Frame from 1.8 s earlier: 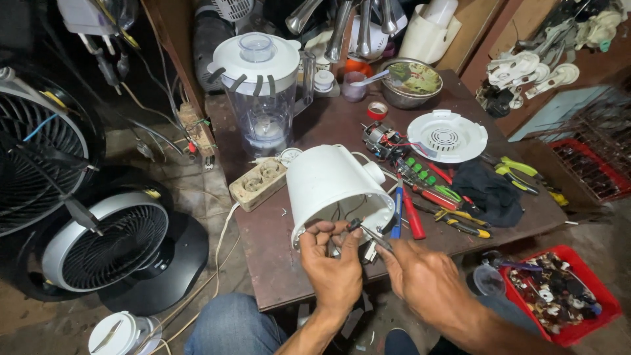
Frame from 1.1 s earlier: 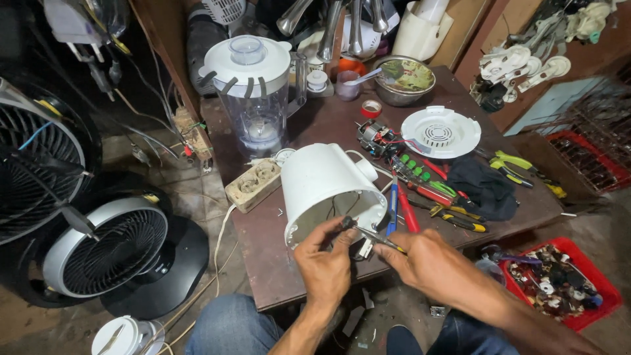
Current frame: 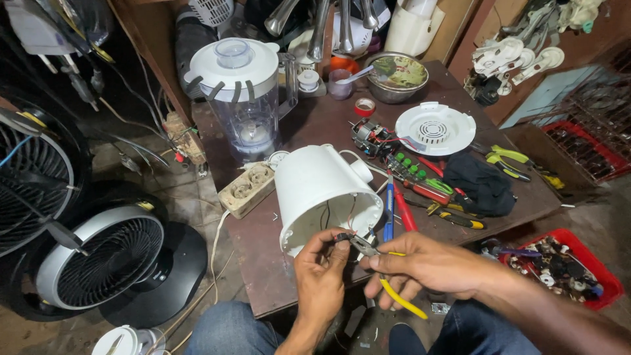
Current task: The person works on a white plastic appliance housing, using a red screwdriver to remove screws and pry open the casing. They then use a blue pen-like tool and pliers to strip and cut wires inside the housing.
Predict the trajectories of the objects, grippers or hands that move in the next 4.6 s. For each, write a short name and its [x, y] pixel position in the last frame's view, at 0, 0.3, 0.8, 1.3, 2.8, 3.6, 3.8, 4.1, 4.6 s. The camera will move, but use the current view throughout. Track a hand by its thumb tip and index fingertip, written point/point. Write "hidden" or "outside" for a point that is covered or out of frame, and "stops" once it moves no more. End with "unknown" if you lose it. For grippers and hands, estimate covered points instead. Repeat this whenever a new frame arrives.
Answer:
yellow-handled cutting pliers: [383, 266] [380, 269] [382, 269] [390, 267] [379, 264] [355, 260] stops
right hand: [366, 263]/[361, 279] [367, 263]/[359, 281] [364, 261]/[371, 282] [373, 266]/[383, 286] [366, 264]/[368, 277] [350, 274]/[353, 267] [348, 275]/[353, 251] [347, 274]/[355, 265] [347, 272]/[355, 278]

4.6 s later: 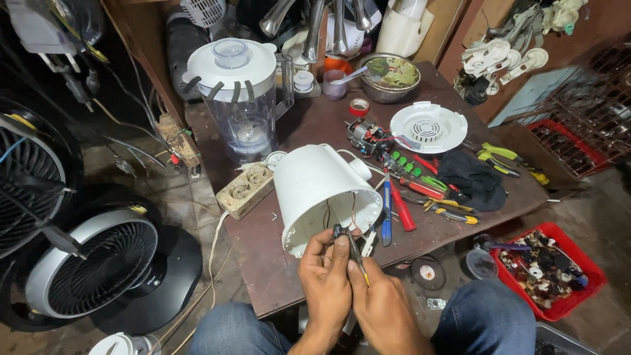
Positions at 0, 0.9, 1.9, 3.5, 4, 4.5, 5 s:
yellow-handled cutting pliers: [359, 260] [396, 258] [425, 266] [412, 199] stops
small black switch with wires: [339, 231] [342, 238] [359, 236] [358, 255] stops
black cloth rag: [473, 179] [473, 179] [473, 179] [394, 304] [366, 331] [428, 350] [398, 341]
left hand: [345, 240]/[341, 234] [344, 240]/[350, 235] [356, 238]/[357, 222] [393, 309]/[370, 285] unknown
right hand: [351, 269]/[358, 274] [379, 255]/[392, 277] [418, 267]/[417, 288] unknown

